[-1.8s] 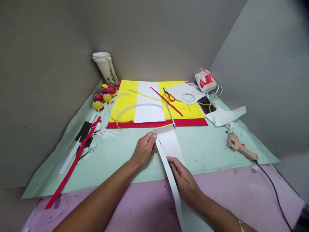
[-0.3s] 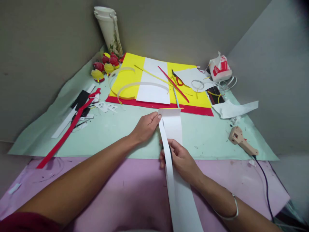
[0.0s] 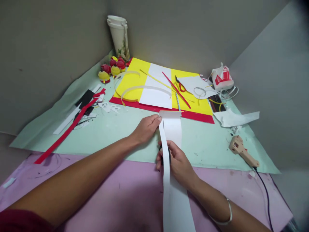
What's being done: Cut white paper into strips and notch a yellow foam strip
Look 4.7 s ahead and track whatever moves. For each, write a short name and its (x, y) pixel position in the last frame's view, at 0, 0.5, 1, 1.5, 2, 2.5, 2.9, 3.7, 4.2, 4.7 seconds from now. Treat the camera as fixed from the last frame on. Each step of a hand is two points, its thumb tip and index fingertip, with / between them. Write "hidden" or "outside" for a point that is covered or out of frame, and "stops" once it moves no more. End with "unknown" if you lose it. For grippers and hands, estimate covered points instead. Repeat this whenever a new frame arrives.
wide white paper sheet: (177, 190) (177, 187) (176, 183) (175, 185) stops
narrow white paper strip: (167, 173) (167, 165) stops
right hand: (161, 150)/(159, 147) (161, 156)/(157, 148) (158, 155)/(158, 150) (158, 153)/(158, 152) (160, 152)/(157, 152) (157, 153)/(157, 150) (158, 153)/(157, 151) (161, 149)/(158, 151) (158, 153)/(157, 149) (160, 149)/(157, 150)

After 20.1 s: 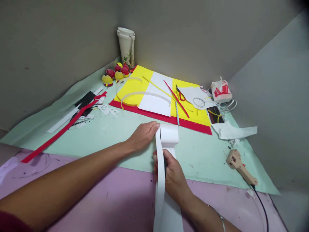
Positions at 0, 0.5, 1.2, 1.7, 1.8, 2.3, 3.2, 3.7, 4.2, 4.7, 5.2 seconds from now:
right hand: (153, 163)/(153, 158) (154, 158)/(153, 158) (153, 158)/(153, 158) (154, 158)/(153, 158) (153, 158)/(153, 157) (153, 158)/(153, 159) (153, 157)/(153, 159) (153, 156)/(153, 158) (153, 155)/(153, 158) (153, 157)/(153, 157) (153, 160)/(154, 157)

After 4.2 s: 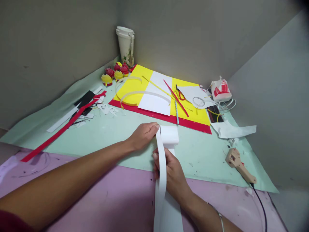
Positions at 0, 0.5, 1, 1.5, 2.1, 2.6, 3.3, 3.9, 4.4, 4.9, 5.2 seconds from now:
black-handled scissors: (166, 160) (166, 159) (166, 159) (166, 160) (166, 160) (165, 160) (165, 150) (176, 137) (165, 126) stops
wide white paper sheet: (171, 205) (171, 205) (171, 205) (171, 204) (171, 204) (170, 202) (172, 171) stops
narrow white paper strip: (163, 179) (163, 179) (162, 179) (162, 179) (161, 179) (160, 179) (158, 176) (153, 167) (154, 159) (152, 156) (153, 158)
left hand: (159, 126)/(152, 135) (160, 126)/(153, 135) (160, 127)/(153, 136) (160, 127)/(153, 136) (160, 127)/(153, 137) (160, 128)/(153, 137) (158, 124)/(152, 133) (156, 121)/(153, 128) (158, 123)/(154, 124) (156, 120)/(156, 124) (157, 124)/(155, 123)
right hand: (153, 154)/(152, 157) (153, 156)/(152, 156) (153, 159)/(153, 156) (153, 158)/(154, 157) (154, 160)/(154, 156) (156, 160)/(155, 158) (157, 151)/(157, 151) (170, 136)/(168, 133) (160, 131)/(162, 123) stops

